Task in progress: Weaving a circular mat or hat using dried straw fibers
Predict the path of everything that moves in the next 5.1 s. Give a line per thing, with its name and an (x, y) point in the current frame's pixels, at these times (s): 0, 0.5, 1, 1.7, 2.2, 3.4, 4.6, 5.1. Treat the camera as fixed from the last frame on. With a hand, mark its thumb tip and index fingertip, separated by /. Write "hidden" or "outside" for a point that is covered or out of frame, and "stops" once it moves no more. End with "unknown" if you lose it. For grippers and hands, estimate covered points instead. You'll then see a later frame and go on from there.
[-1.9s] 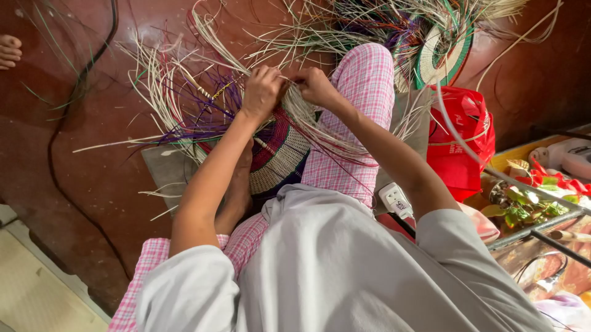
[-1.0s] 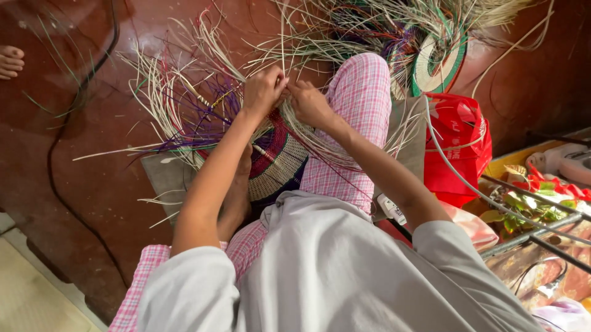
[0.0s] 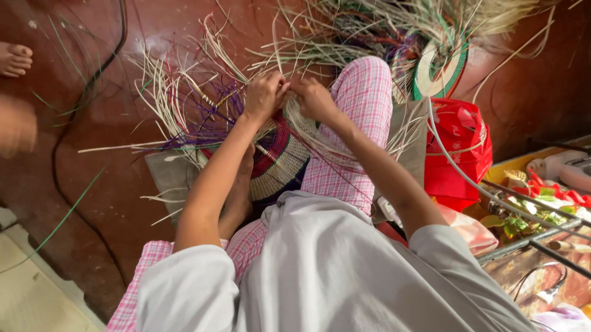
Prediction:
bunch of cream and red straw strands: (292, 109) (290, 108) (264, 97) (266, 96) (263, 100) (272, 99) stops
left hand: (289, 85)/(284, 86) (282, 114)/(276, 117) (216, 163)/(213, 166) (229, 158)/(222, 160) (262, 126)/(256, 129) (242, 153)/(240, 151) (219, 188)/(216, 189) (263, 89)/(261, 102)
right hand: (298, 100)/(292, 95) (295, 97)/(295, 91) (263, 116)/(257, 112) (270, 116)/(273, 115) (264, 112)/(263, 111) (253, 132)/(243, 119) (263, 150)/(247, 136) (277, 91)/(280, 85)

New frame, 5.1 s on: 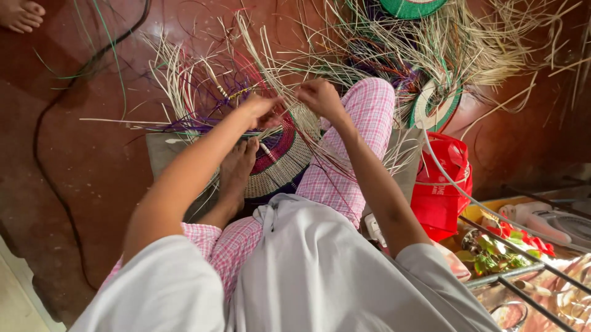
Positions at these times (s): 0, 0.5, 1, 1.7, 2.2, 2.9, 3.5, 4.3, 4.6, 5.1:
bunch of cream and red straw strands: (292, 105) (282, 92) (274, 86) (271, 81) (293, 112) (282, 99) (288, 112) (270, 79) (275, 81) (277, 77)
left hand: (282, 95)/(276, 108) (265, 54)/(265, 58) (231, 7)/(234, 12) outside (283, 101)/(270, 103) (233, 20)/(241, 23) (272, 117)/(271, 119) (277, 122)/(276, 122) (281, 123)/(277, 121) (287, 119)/(283, 108)
right hand: (294, 100)/(298, 95) (294, 111)/(292, 107) (305, 98)/(303, 103) (306, 105)/(302, 100) (308, 110)/(303, 103) (310, 111)/(302, 99) (298, 96)/(289, 78) (274, 109)/(282, 103) (278, 115)/(285, 111) (282, 106)/(289, 103)

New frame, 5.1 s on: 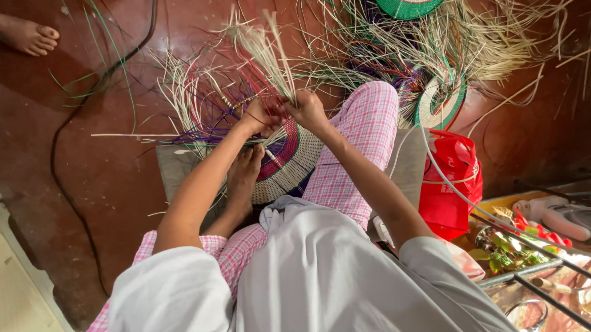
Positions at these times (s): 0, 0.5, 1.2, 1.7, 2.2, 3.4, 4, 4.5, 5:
left hand: (292, 122)/(287, 112) (302, 127)/(294, 113) (289, 119)/(285, 117) (290, 120)/(288, 116) (301, 119)/(298, 102) (298, 121)/(292, 117) (294, 118)/(291, 116) (291, 119)/(289, 109) (295, 115)/(293, 105)
right hand: (286, 110)/(293, 107) (284, 109)/(286, 104) (289, 123)/(294, 119) (290, 110)/(298, 109) (280, 103)/(282, 99) (295, 115)/(296, 114) (297, 113)/(302, 113) (298, 123)/(304, 118) (300, 112)/(305, 110)

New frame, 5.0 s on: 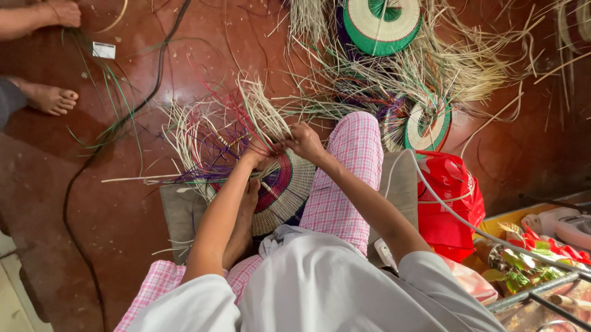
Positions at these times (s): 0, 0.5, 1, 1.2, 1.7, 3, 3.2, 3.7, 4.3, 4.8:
left hand: (284, 148)/(282, 139) (286, 147)/(285, 139) (286, 145)/(284, 138) (287, 144)/(285, 137) (288, 142)/(286, 136) (286, 137)/(285, 132) (287, 139)/(286, 135) (290, 137)/(289, 133) (288, 139)/(288, 136) (293, 136)/(293, 133)
right hand: (285, 144)/(289, 142) (280, 137)/(282, 133) (286, 137)/(288, 135) (281, 133)/(286, 132) (276, 136)/(277, 132) (285, 144)/(290, 144) (292, 139)/(295, 137) (285, 146)/(289, 145) (287, 139)/(288, 139) (281, 127)/(282, 124)

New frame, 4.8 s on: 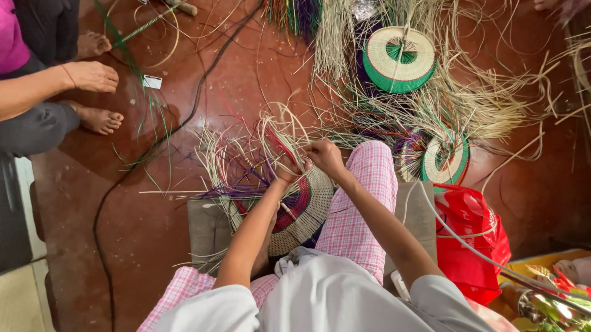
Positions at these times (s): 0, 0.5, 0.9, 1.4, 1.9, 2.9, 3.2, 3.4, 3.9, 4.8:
bunch of cream and red straw strands: (288, 146) (290, 144) (286, 147) (298, 121) (297, 161) (318, 178) (319, 180) (317, 175) (318, 175) (324, 166)
left hand: (316, 164)/(315, 162) (311, 165)/(305, 164) (300, 153)/(297, 148) (280, 139)/(272, 146) (240, 102)/(231, 108) (309, 167)/(313, 160) (310, 167)/(313, 160) (308, 167)/(312, 160) (324, 144)/(322, 139) (318, 144)/(315, 143)
right hand: (306, 155)/(306, 153) (310, 153)/(310, 157) (312, 165)/(310, 164) (330, 155)/(330, 153) (384, 185)/(388, 182) (392, 193)/(390, 184) (353, 174)/(349, 167) (346, 179)/(344, 172) (338, 174)/(338, 168) (333, 161)/(330, 154)

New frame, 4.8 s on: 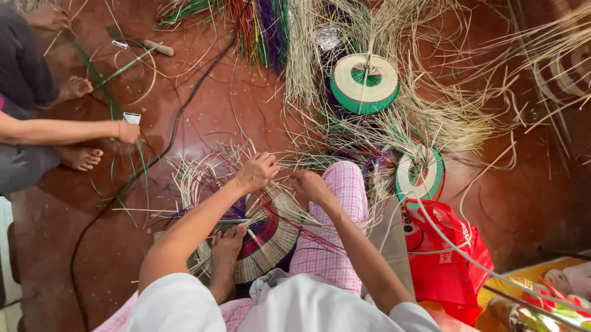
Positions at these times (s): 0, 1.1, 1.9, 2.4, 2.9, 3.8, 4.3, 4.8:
bunch of cream and red straw strands: (284, 192) (271, 191) (273, 199) (263, 184) (270, 199) (281, 205) stops
left hand: (277, 171)/(275, 170) (205, 245)/(200, 251) (268, 175)/(267, 180) (240, 143)/(245, 147) (248, 153)/(235, 136) (268, 192)/(269, 193) (274, 187)/(270, 193) (276, 192)/(269, 198)
right hand: (292, 187)/(290, 179) (280, 186)/(277, 187) (279, 193)/(274, 191) (273, 230)/(277, 228) (310, 242)/(315, 245) (301, 200)/(303, 195) (284, 195)/(283, 195) (283, 194)/(282, 194)

